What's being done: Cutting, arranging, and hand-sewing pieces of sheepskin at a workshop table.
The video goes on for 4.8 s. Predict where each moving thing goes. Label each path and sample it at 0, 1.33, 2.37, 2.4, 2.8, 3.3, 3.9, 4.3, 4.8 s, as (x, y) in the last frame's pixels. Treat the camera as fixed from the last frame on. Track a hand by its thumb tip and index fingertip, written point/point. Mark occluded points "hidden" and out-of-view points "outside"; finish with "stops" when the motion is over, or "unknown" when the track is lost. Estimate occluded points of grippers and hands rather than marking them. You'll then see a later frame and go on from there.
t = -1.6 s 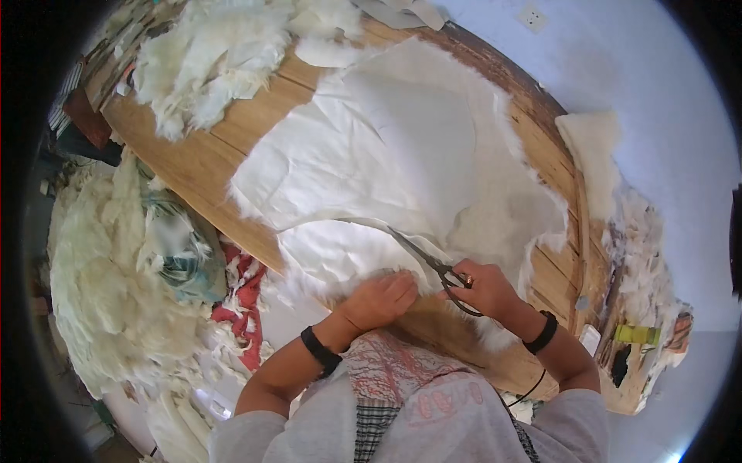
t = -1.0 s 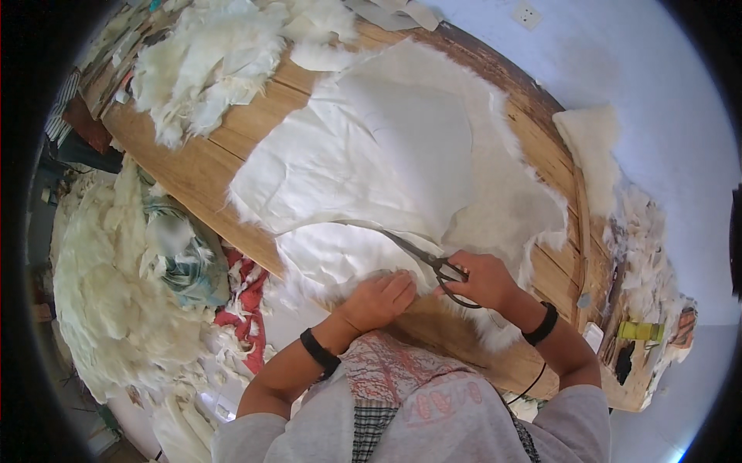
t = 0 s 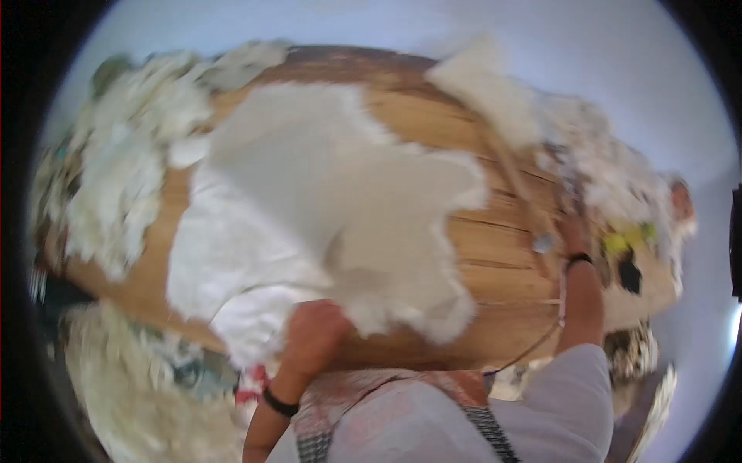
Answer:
large white sheepskin hide: (325, 208) (314, 217) (305, 227) (304, 228) (315, 224) (315, 225) (317, 221) (314, 220) (319, 216)
small curved sheepskin patch: (257, 319) (274, 308) (271, 329) (272, 333) (284, 336) (288, 330) (271, 312) (283, 310) (292, 312)
left hand: (339, 334)/(344, 328) (289, 322)/(258, 296) (260, 337)/(237, 327) (260, 337)/(238, 328) (258, 340)/(238, 331) (255, 340)/(236, 330) (254, 339)/(235, 330) (265, 290)/(264, 277) (275, 286)/(276, 281)
right hand: (559, 228)/(565, 226) (305, 298)/(311, 288) (279, 312)/(262, 294) (278, 317)/(262, 302) (316, 322)/(304, 310) (337, 321)/(330, 311) (293, 263)/(288, 247) (286, 229)/(281, 211) (275, 254)/(270, 227)

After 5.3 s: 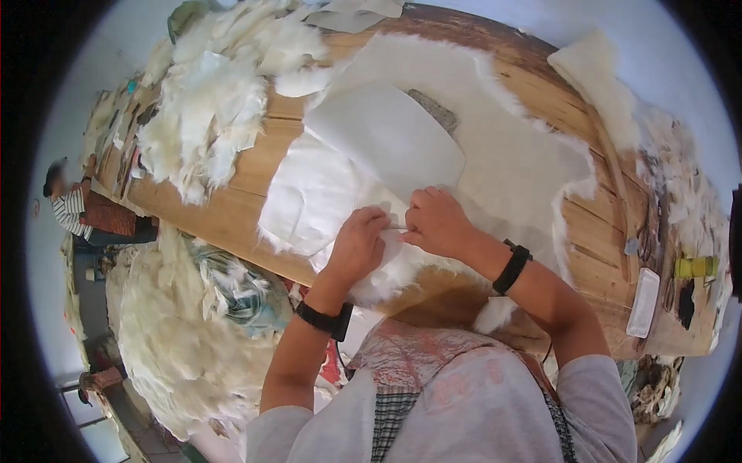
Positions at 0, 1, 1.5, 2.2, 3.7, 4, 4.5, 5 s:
large white sheepskin hide: (423, 168) (422, 169) (413, 181) (424, 175) (434, 169) stops
small curved sheepskin patch: (394, 260) (406, 249) (366, 269) (391, 278) (387, 262) stops
needle with white thread: hidden hidden hidden hidden hidden hidden (616, 324) (439, 336)
left hand: (376, 235)/(388, 221) (387, 265)/(380, 238) (347, 285)/(339, 272) (343, 282)/(337, 270) (279, 268)/(283, 260) (292, 284)/(293, 278) (336, 325)/(336, 318) (432, 351)/(438, 354)
right hand: (409, 236)/(420, 232) (455, 195)/(462, 178) (400, 246)/(378, 233) (444, 261)/(445, 248) (619, 300)/(619, 296) (633, 323)/(631, 324) (616, 292)/(613, 291) (449, 325)/(441, 329)

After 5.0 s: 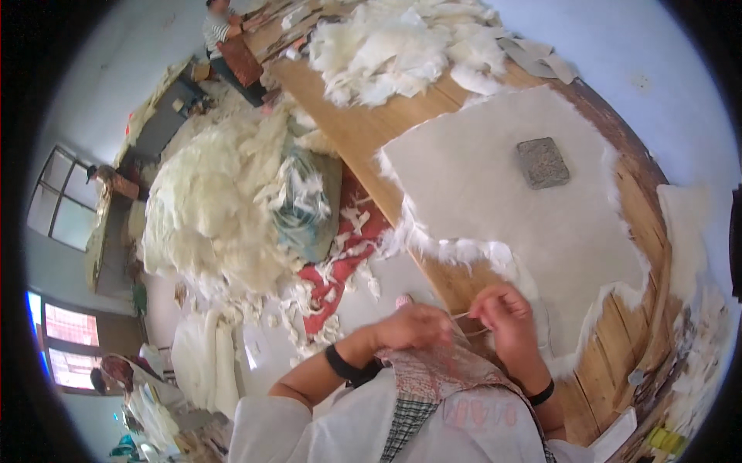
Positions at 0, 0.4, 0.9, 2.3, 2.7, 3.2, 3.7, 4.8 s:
needle with white thread: (463, 316) (469, 293) hidden hidden (450, 195) (442, 210) (444, 207) (446, 202)
left hand: (443, 330)/(443, 339) (312, 250)/(311, 262) (370, 161)/(377, 160) (415, 145)/(422, 140) (430, 203)/(438, 189) (433, 214)/(440, 193) (435, 209)/(438, 201) (434, 206)/(438, 201)
right hand: (482, 304)/(473, 304) (550, 297)/(545, 295) (486, 404)/(506, 388) (627, 403)/(630, 397) (463, 198)/(473, 191) (444, 216)/(453, 203) (447, 215)/(453, 208) (458, 201)/(453, 198)

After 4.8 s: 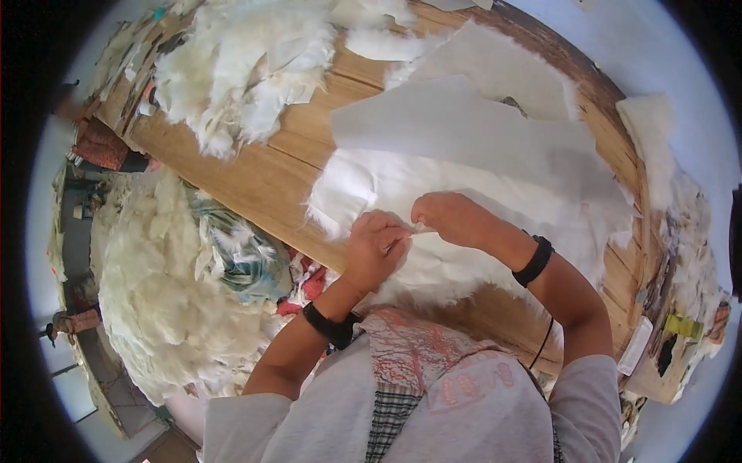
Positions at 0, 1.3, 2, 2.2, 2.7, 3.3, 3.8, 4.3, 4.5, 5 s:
large white sheepskin hide: (481, 168) (478, 165) (476, 158) (478, 155) (478, 150) (480, 157) (489, 168) (513, 173) (511, 172) (489, 171)
small curved sheepskin patch: (438, 269) (443, 266) (431, 268) (435, 267) (442, 268) (440, 261) (431, 268) (412, 276) (407, 279) (436, 265)
needle with white thread: (416, 229) (473, 198) (412, 228) (420, 230) (415, 231) (446, 215) (415, 229) (396, 217) (391, 227) (496, 295)
left hand: (404, 240)/(408, 235) (405, 239)/(406, 234) (403, 238)/(404, 233) (407, 239)/(408, 235) (408, 240)/(409, 235) (403, 238)/(404, 231) (402, 239)/(405, 234) (392, 241)/(392, 235) (394, 242)/(390, 233) (401, 241)/(404, 236)
right hand: (428, 221)/(421, 220) (480, 198)/(484, 198) (432, 226)/(424, 224) (435, 224)/(425, 223) (430, 231)/(424, 224) (471, 183)/(465, 189) (432, 223)/(422, 222) (409, 234)/(408, 223) (402, 249)/(401, 241) (494, 318)/(499, 312)

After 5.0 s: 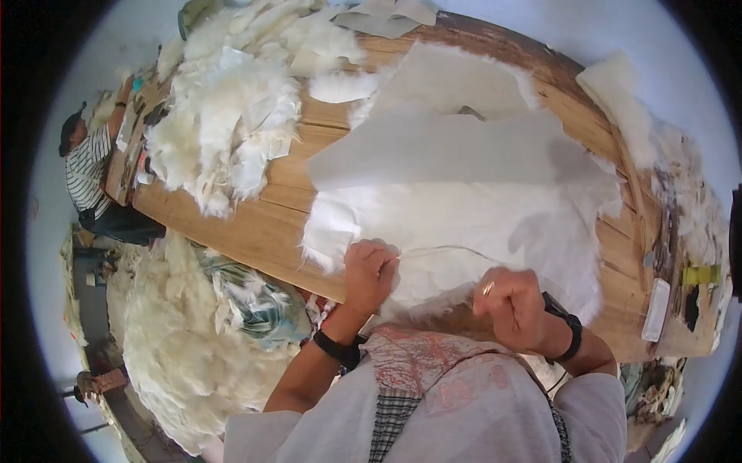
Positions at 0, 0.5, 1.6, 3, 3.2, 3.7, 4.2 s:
large white sheepskin hide: (458, 179) (466, 181) (485, 184) (480, 179) stops
small curved sheepskin patch: (431, 278) (433, 274) (456, 279) (462, 278) (459, 279) (446, 291) (464, 278)
needle with white thread: (473, 289) (569, 287) (479, 256) (486, 245) (484, 248) (475, 251) (552, 250)
left hand: (392, 262)/(393, 256) (395, 265)/(390, 275) (462, 251)/(474, 237) (471, 250)/(475, 246) stops
right hand: (476, 311)/(479, 305) (585, 283)/(595, 281) (480, 263)/(487, 246) (495, 244)/(491, 240) (487, 252)/(490, 241) (471, 279)/(470, 270) (565, 233)/(570, 232)

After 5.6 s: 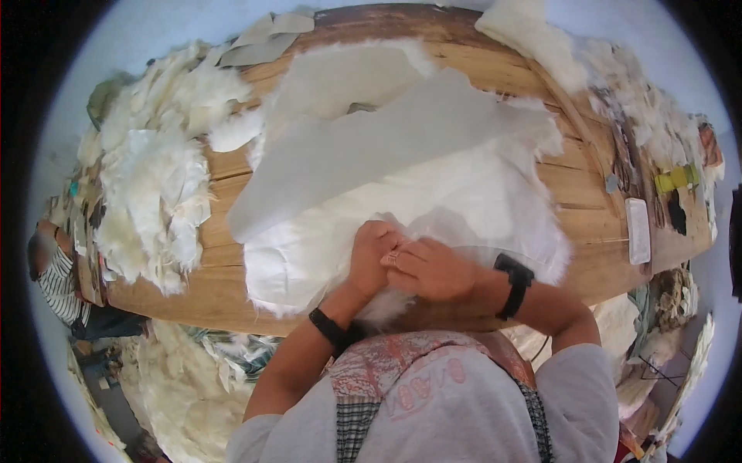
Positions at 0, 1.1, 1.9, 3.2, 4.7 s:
large white sheepskin hide: (394, 171) (392, 170) (392, 171) (392, 173) (370, 182)
small curved sheepskin patch: (387, 303) (404, 283) (409, 277) (408, 275) (373, 286)
needle with white thread: (392, 256) (416, 242) (417, 239) (432, 285) hidden
left hand: (403, 248)/(403, 241) (408, 247)/(410, 240) (406, 246)/(405, 242) (407, 245)/(407, 242) (296, 305)/(293, 300)
right hand: (404, 280)/(398, 274) (425, 239)/(420, 232) (440, 224)/(435, 219) (434, 312)/(432, 306) (466, 251)/(476, 242)

